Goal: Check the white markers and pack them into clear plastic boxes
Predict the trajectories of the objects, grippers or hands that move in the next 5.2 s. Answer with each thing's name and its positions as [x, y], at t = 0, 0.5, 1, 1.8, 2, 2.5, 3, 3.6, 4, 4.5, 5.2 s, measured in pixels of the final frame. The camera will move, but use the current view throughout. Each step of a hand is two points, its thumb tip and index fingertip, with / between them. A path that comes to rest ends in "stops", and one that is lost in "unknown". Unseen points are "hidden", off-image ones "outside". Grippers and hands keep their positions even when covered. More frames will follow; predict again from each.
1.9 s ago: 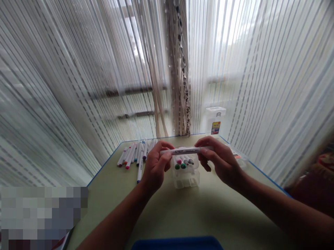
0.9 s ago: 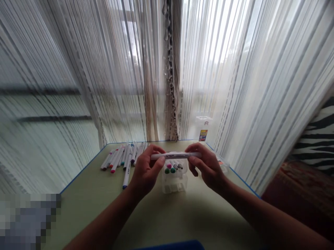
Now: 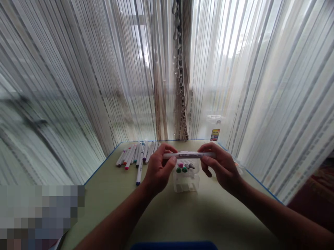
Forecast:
left hand: [176, 157]/[176, 156] [175, 153]/[175, 157] [175, 152]/[175, 156] [174, 152]/[173, 156] [175, 151]/[172, 157] [173, 155]/[174, 156] [174, 157]/[173, 156] [172, 150]/[172, 156] [170, 153]/[171, 155] [174, 151]/[170, 151] [169, 147]/[169, 150]
right hand: [202, 155]/[200, 155] [202, 153]/[201, 157] [203, 154]/[201, 155] [203, 155]/[202, 156] [203, 151]/[202, 156] [205, 153]/[203, 156] [205, 156]/[204, 155] [205, 147]/[203, 155] [202, 152]/[201, 156] [202, 151]/[200, 154] [201, 151]/[197, 148]

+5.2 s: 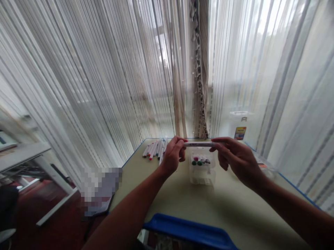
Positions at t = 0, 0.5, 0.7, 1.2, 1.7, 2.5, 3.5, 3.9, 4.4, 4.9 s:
white marker with yellow ends: [198, 144] [203, 142] [201, 143] [201, 142] [201, 144] [201, 141] [202, 139] stops
left hand: [185, 139]/[186, 142] [187, 139]/[190, 142] [186, 139]/[189, 143] [186, 139]/[189, 143] [190, 140]/[191, 144] [188, 138]/[189, 142] [180, 136]/[189, 135] [182, 136]/[188, 135] [182, 135]/[185, 138] [190, 139]/[188, 139]
right hand: [215, 143]/[212, 141] [219, 140]/[215, 141] [219, 140]/[213, 141] [217, 141]/[213, 141] [216, 141]/[216, 143] [220, 138]/[214, 139] [225, 133]/[215, 135] [225, 132]/[216, 136] [219, 138]/[216, 136] [219, 139]/[216, 138]

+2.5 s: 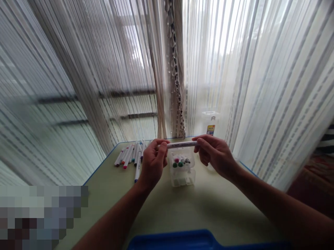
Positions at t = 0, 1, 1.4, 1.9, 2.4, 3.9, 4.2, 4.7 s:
left hand: [169, 142]/[169, 146] [160, 141]/[169, 139] [162, 140]/[168, 139] [161, 140]/[165, 142] [170, 143]/[168, 143] [172, 144]/[169, 142] [170, 143]/[169, 142] [162, 140]/[167, 138]
right hand: [198, 139]/[193, 141] [202, 134]/[194, 137] [203, 134]/[195, 137] [198, 140]/[195, 138] [198, 140]/[195, 139] [196, 143]/[194, 140] [197, 142]/[194, 138] [202, 135]/[194, 135]

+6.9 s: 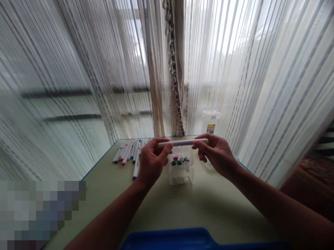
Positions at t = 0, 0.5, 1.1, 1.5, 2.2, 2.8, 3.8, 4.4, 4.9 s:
left hand: [173, 144]/[170, 143] [167, 140]/[170, 142] [169, 141]/[170, 138] [163, 138]/[168, 137] [161, 138]/[167, 139] [165, 138]/[168, 140] [172, 144]/[170, 142] [168, 140]/[169, 140] [167, 140]/[168, 139]
right hand: [194, 143]/[195, 142] [197, 138]/[196, 142] [197, 138]/[195, 140] [200, 134]/[194, 135] [203, 132]/[195, 137] [202, 133]/[195, 135] [196, 141]/[196, 141] [202, 134]/[194, 135] [199, 137]/[195, 138]

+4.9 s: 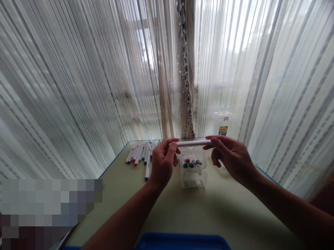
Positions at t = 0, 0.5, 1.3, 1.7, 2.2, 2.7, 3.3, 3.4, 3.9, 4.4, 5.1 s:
left hand: [179, 141]/[180, 140] [185, 146]/[181, 143] [182, 143]/[180, 141] [178, 142]/[180, 141] [184, 145]/[181, 143] [177, 140]/[179, 139] [176, 139]/[180, 140] [177, 140]/[181, 141] [184, 146]/[182, 145] [182, 145]/[181, 144] [173, 140]/[179, 139]
right hand: [213, 139]/[208, 140] [208, 143]/[206, 142] [210, 141]/[206, 140] [208, 143]/[206, 140] [209, 141]/[206, 140] [214, 136]/[206, 138] [217, 136]/[209, 138] [215, 138]/[208, 139] [207, 145]/[207, 144] [208, 144]/[207, 142] [215, 137]/[208, 136]

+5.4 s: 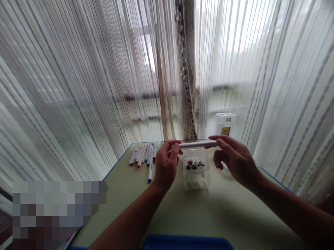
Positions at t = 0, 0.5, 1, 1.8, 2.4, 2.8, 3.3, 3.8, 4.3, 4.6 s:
left hand: [179, 144]/[181, 144] [187, 148]/[182, 146] [178, 143]/[182, 142] [176, 141]/[181, 143] [189, 148]/[185, 146] [185, 144]/[185, 143] [184, 143]/[184, 143] [189, 147]/[186, 144] stops
right hand: [217, 139]/[210, 140] [208, 146]/[209, 146] [218, 139]/[212, 139] [223, 136]/[212, 140] [210, 147]/[212, 145] [213, 143]/[212, 144] [216, 140]/[213, 144] [211, 145]/[212, 145] [211, 145]/[211, 144] [212, 148]/[211, 143]

